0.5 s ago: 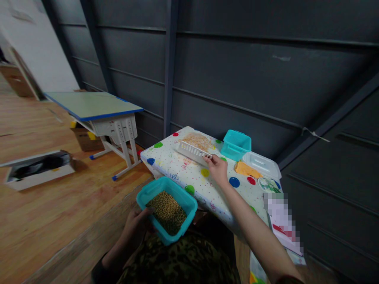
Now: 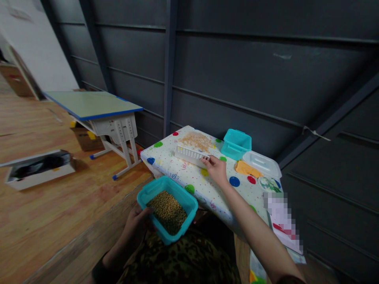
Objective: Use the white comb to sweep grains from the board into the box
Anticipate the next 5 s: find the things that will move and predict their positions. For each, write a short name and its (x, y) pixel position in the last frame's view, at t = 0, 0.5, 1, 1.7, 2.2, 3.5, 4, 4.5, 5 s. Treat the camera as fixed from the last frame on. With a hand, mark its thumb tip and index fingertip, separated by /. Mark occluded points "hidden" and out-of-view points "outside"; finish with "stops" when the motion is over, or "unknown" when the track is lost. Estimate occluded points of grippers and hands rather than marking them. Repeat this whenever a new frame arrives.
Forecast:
white slotted plastic comb: (193, 155) (192, 153) (188, 160) (188, 161) (193, 160) (206, 177) (208, 189) (207, 182) (205, 184)
right hand: (202, 157)/(207, 165) (201, 157)/(204, 164) (198, 159)/(203, 166) (199, 160)/(205, 168) (203, 161)/(211, 170) (218, 183)/(216, 186) (221, 195)/(218, 198) (219, 190)/(217, 193) (216, 190)/(214, 193)

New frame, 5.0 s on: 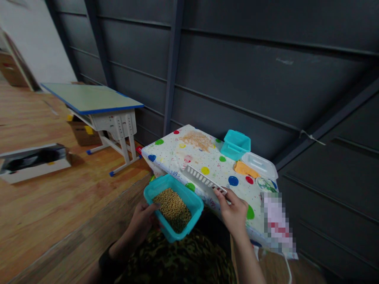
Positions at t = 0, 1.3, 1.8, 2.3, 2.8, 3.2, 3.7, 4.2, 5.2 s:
white slotted plastic comb: (205, 182) (207, 178) (199, 176) (201, 163) (213, 160) (215, 165) (213, 168) (212, 169) (207, 174)
right hand: (216, 188)/(213, 192) (220, 185)/(216, 186) (211, 181)/(210, 188) (210, 162)/(211, 164) (223, 159)/(223, 164) (224, 165)/(226, 174) (224, 169)/(229, 181) (224, 171)/(227, 181) (219, 176)/(222, 185)

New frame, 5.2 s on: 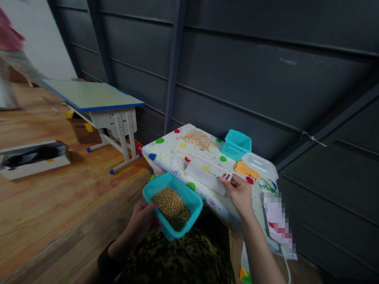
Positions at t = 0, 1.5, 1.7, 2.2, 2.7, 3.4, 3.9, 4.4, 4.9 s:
teal plastic box of beans: (173, 205) (166, 202) stops
white slotted plastic comb: (207, 174) (195, 153) (193, 154) (189, 153) (188, 153) (191, 169) (216, 165) (201, 157) (180, 151)
left hand: (164, 201)/(154, 218) (156, 199)/(149, 215) (156, 199)/(150, 214) (157, 201)/(149, 215) (157, 201)/(149, 216) (158, 200)/(150, 215) (158, 199)/(149, 215) (155, 202)/(149, 214) (154, 200)/(149, 216)
right hand: (220, 176)/(222, 185) (202, 154)/(204, 161) (200, 155)/(203, 162) (196, 153)/(200, 161) (196, 153)/(199, 160) (202, 171)/(204, 179) (223, 169)/(222, 175) (206, 164)/(203, 163) (185, 155)/(183, 153)

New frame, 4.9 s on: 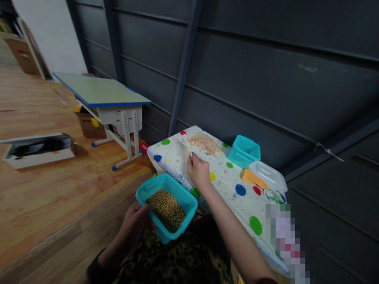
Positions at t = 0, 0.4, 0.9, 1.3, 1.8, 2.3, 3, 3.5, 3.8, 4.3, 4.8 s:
white slotted plastic comb: (186, 154) (194, 143) (192, 144) (185, 144) (184, 143) (178, 149) (188, 159) (184, 147) (186, 140) (191, 150) (176, 151)
right hand: (191, 158)/(188, 156) (200, 149)/(197, 152) (199, 152)/(197, 153) (194, 151)/(192, 150) (192, 151)/(189, 150) (188, 156)/(184, 155) (196, 158)/(200, 158) (190, 146)/(195, 146) (193, 140)/(196, 140) (199, 159)/(196, 159) (184, 161)/(181, 155)

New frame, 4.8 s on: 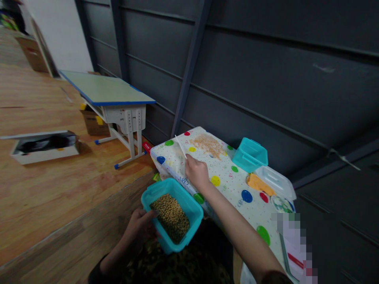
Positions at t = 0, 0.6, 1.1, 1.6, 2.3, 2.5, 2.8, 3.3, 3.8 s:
white slotted plastic comb: (180, 152) (186, 153) (199, 149) (191, 158) (198, 147) (187, 152) (180, 152) (176, 155) (180, 155)
right hand: (188, 163)/(184, 156) (193, 162)/(190, 158) (207, 152)/(210, 157) (199, 155)/(204, 157) (205, 148)/(204, 153) (194, 159)/(192, 159) (189, 160)/(187, 159) (187, 163)/(184, 160) (191, 160)/(186, 158)

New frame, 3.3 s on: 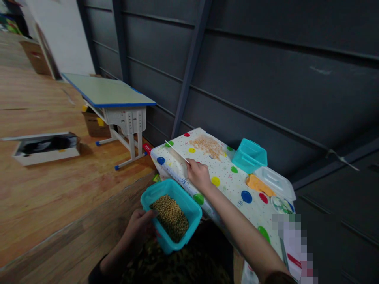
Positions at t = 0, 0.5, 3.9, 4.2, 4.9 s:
teal plastic box of beans: (171, 215) (171, 216) (175, 225) (176, 226) (178, 227)
white slotted plastic comb: (176, 156) (180, 156) (216, 150) (225, 141) (212, 154)
left hand: (163, 209)/(154, 228) (164, 211)/(154, 228) (167, 219)/(156, 236) (167, 219)/(157, 237) (172, 222)/(160, 240)
right hand: (187, 164)/(184, 161) (191, 161)/(186, 159) (217, 155)/(221, 152) (227, 147)/(229, 146) (222, 163)/(216, 157)

